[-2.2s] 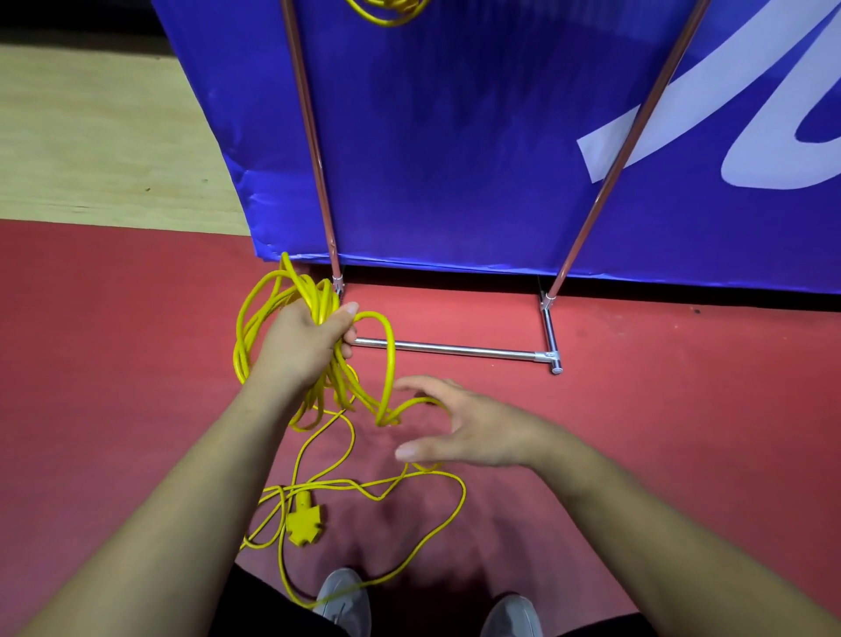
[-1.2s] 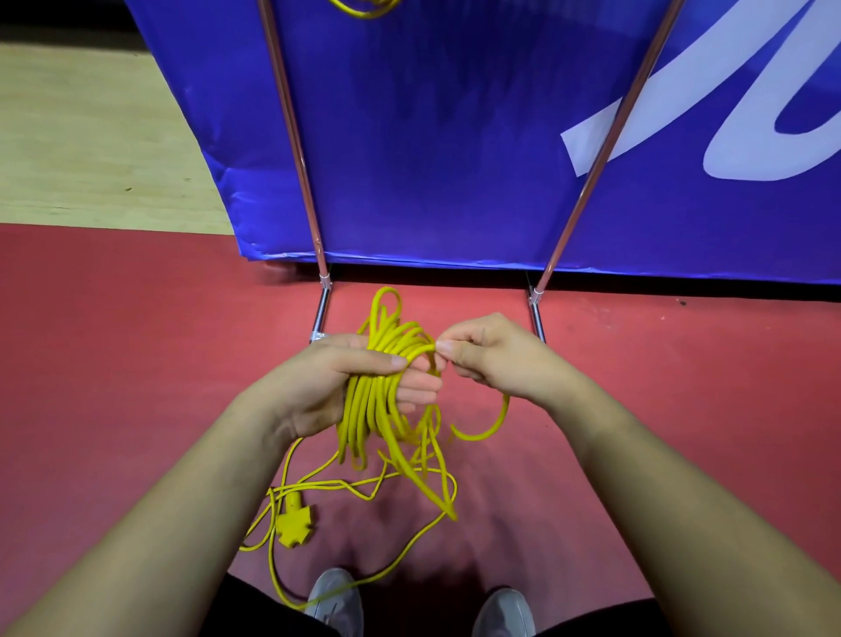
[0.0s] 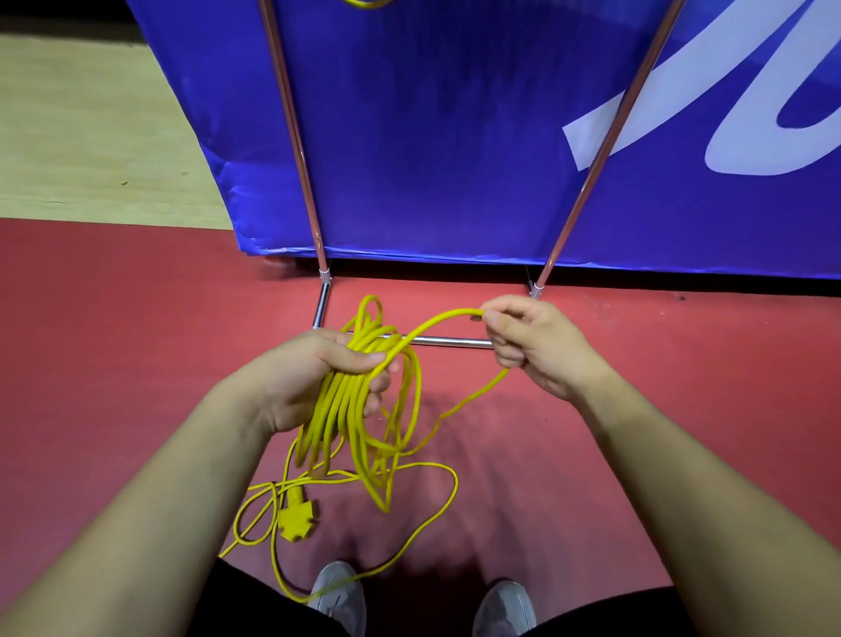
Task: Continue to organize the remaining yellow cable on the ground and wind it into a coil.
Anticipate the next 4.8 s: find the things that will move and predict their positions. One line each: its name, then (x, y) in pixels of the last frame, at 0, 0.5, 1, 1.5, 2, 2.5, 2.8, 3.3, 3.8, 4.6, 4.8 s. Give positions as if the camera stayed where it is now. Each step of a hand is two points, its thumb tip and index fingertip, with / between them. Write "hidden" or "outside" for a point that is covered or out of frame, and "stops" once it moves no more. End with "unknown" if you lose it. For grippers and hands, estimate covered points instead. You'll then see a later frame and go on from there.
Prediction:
yellow extension cable: (361, 401) (381, 410) (378, 394) (397, 427) (379, 374) (328, 333) (316, 305) (408, 385) (370, 371) (376, 361) (367, 364)
left hand: (387, 368)/(399, 372) (398, 371)/(417, 376) (399, 343)/(399, 356) (416, 374)/(417, 384) (360, 293)/(369, 310) (293, 239)/(333, 241) (340, 243)/(347, 241) (435, 341)/(436, 352) (399, 322)/(405, 334) (390, 304)/(370, 306) (386, 313)/(377, 319)
right hand: (483, 320)/(477, 322) (465, 342)/(461, 345) (461, 369)/(462, 367) (416, 366)/(427, 367) (468, 335)/(472, 338) (480, 364)/(489, 367) (467, 363)/(474, 373) (447, 306)/(452, 334) (473, 309)/(474, 317) (454, 355)/(462, 355) (466, 331)/(477, 335)

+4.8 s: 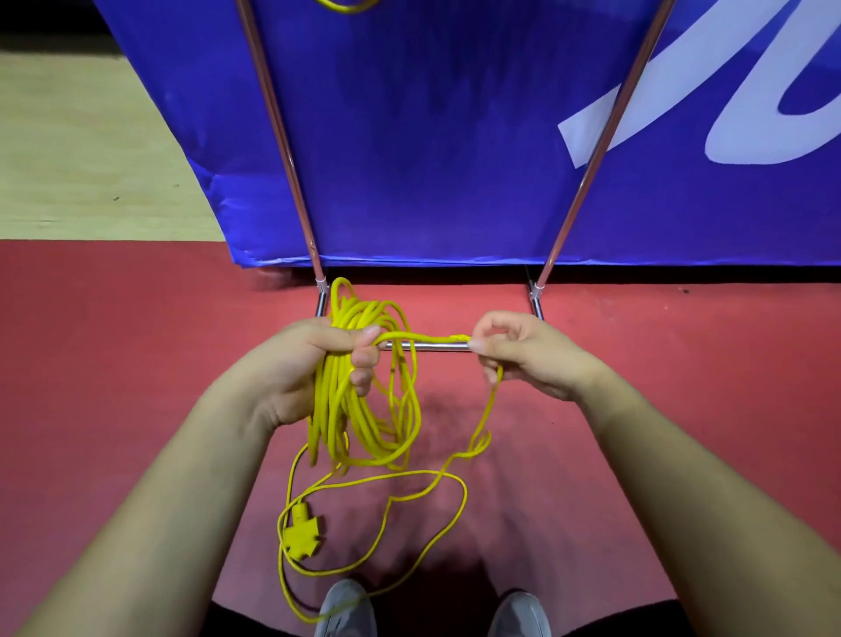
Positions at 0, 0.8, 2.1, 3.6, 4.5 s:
yellow extension cable: (364, 387) (381, 396) (355, 342) (366, 392) (330, 373)
left hand: (382, 335)/(372, 342) (392, 344)/(388, 349) (297, 264)/(313, 278) (368, 329)/(363, 341) (346, 297)/(332, 316)
right hand: (467, 345)/(478, 349) (473, 378)/(485, 383) (485, 347)/(495, 350) (423, 394)/(438, 357) (477, 367)/(476, 364)

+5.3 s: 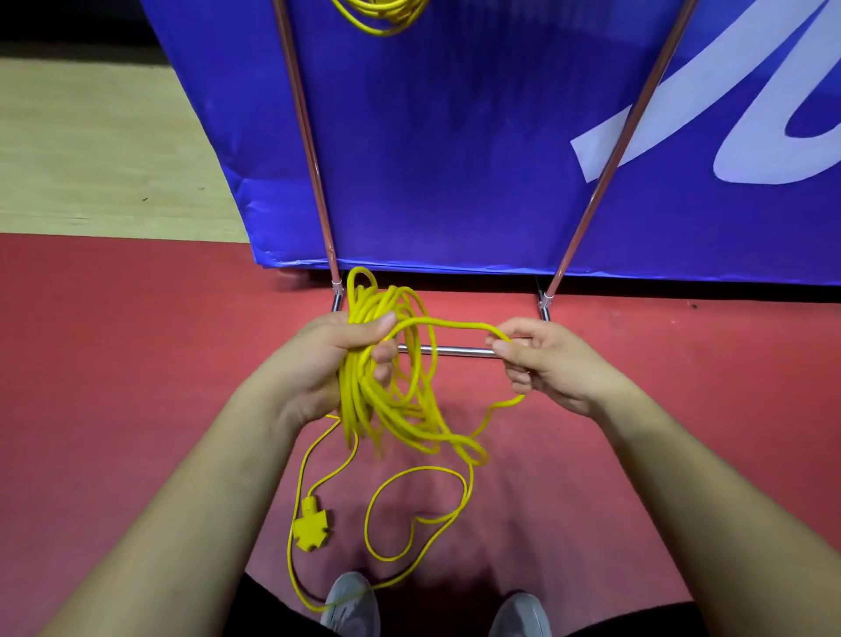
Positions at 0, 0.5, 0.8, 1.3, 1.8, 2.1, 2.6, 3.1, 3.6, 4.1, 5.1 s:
yellow extension cable: (388, 374) (410, 411) (401, 398) (393, 412) (392, 409) (411, 412) (379, 410) (403, 429) (419, 439) (439, 411) (351, 357)
left hand: (406, 323)/(396, 329) (427, 358)/(439, 376) (407, 333)/(396, 339) (404, 357)/(417, 375) (417, 353)/(420, 370) (418, 341)/(410, 349) (387, 339)/(400, 364) (431, 403)/(430, 399) (432, 430)/(413, 421) (415, 387)/(429, 367) (337, 297)/(332, 267)
right hand: (490, 345)/(494, 347) (450, 336)/(448, 350) (460, 369)/(466, 374) (481, 334)/(477, 341) (451, 351)/(452, 358) (432, 366)/(459, 379) (471, 349)/(461, 346) (439, 359)/(428, 320) (449, 389)/(446, 370) (479, 372)/(472, 349) (497, 375)/(498, 369)

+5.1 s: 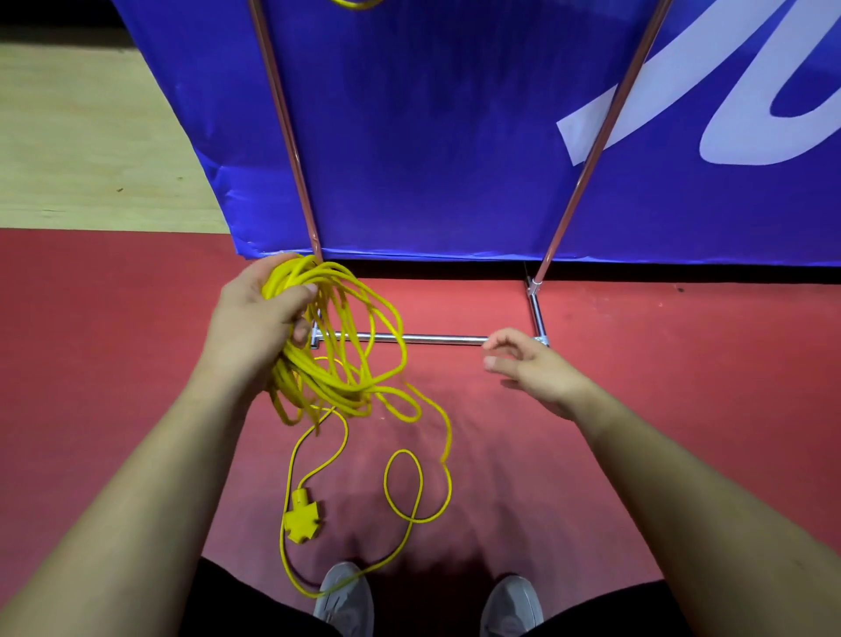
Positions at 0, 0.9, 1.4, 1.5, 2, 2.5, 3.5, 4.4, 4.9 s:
yellow extension cable: (332, 348) (317, 360) (357, 371) (370, 373) (344, 380) (381, 377) (392, 387) (386, 377) (381, 412)
left hand: (315, 286)/(310, 254) (335, 314)/(315, 308) (388, 347)/(387, 340) (415, 355)/(410, 355) (378, 355)/(380, 359) (379, 335)/(373, 330) (398, 334)/(392, 335) (381, 329)/(364, 331) (395, 361)/(397, 368)
right hand: (484, 363)/(485, 356) (464, 362)/(468, 359) (431, 407)/(435, 414) (414, 375)/(425, 387) (475, 323)/(472, 325) (440, 366)/(453, 373) (422, 355)/(441, 362) (435, 383)/(459, 383) (473, 301)/(478, 303)

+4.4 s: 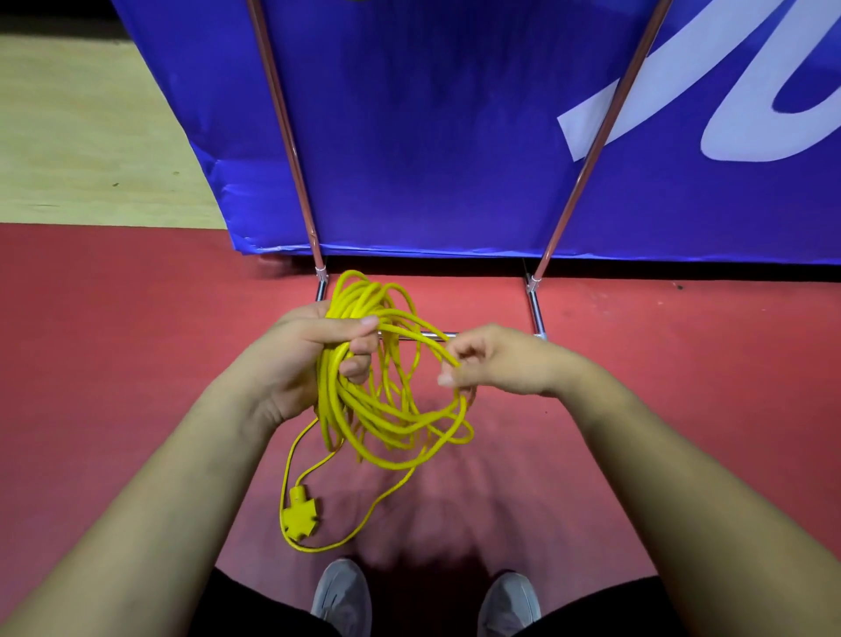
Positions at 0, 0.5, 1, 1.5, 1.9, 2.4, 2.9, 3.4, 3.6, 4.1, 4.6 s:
yellow extension cable: (384, 374) (379, 410) (350, 336) (353, 332) (392, 350) (338, 362) (383, 393) (332, 363) (325, 363) (348, 379) (386, 393)
left hand: (379, 326)/(361, 328) (393, 358)/(395, 365) (326, 285)/(333, 287) (357, 290)/(360, 292) (412, 343)/(418, 339) (367, 328)/(368, 330) (409, 360)/(423, 360) (353, 314)/(349, 311) (335, 311)/(331, 308) (363, 345)/(368, 358) (405, 350)/(406, 343)
right hand: (433, 380)/(458, 381) (472, 297)/(478, 300) (477, 369)/(485, 373) (480, 324)/(485, 339) (438, 307)/(444, 336) (497, 294)/(488, 307) (425, 341)/(440, 365) (462, 316)/(446, 313) (483, 316)/(481, 319) (471, 321)/(471, 337) (423, 342)/(430, 345)

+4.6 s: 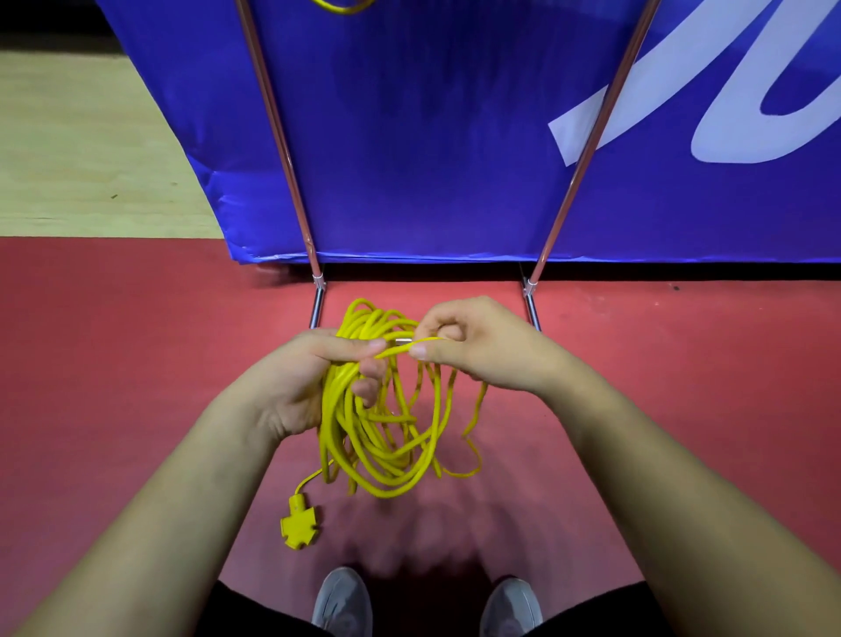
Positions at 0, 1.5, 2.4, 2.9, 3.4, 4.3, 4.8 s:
yellow extension cable: (378, 401) (397, 411) (304, 346) (375, 364) (361, 389) (355, 385) (372, 391)
left hand: (395, 358)/(397, 350) (400, 382)/(382, 381) (323, 294)/(328, 300) (389, 338)/(385, 345) (370, 363)/(384, 361) (337, 330)/(376, 342) (374, 354)/(370, 348)
right hand: (415, 350)/(422, 352) (444, 352)/(452, 346) (463, 330)/(467, 340) (423, 337)/(434, 339) (448, 318)/(445, 327) (451, 319)/(441, 321) (443, 365)/(456, 368)

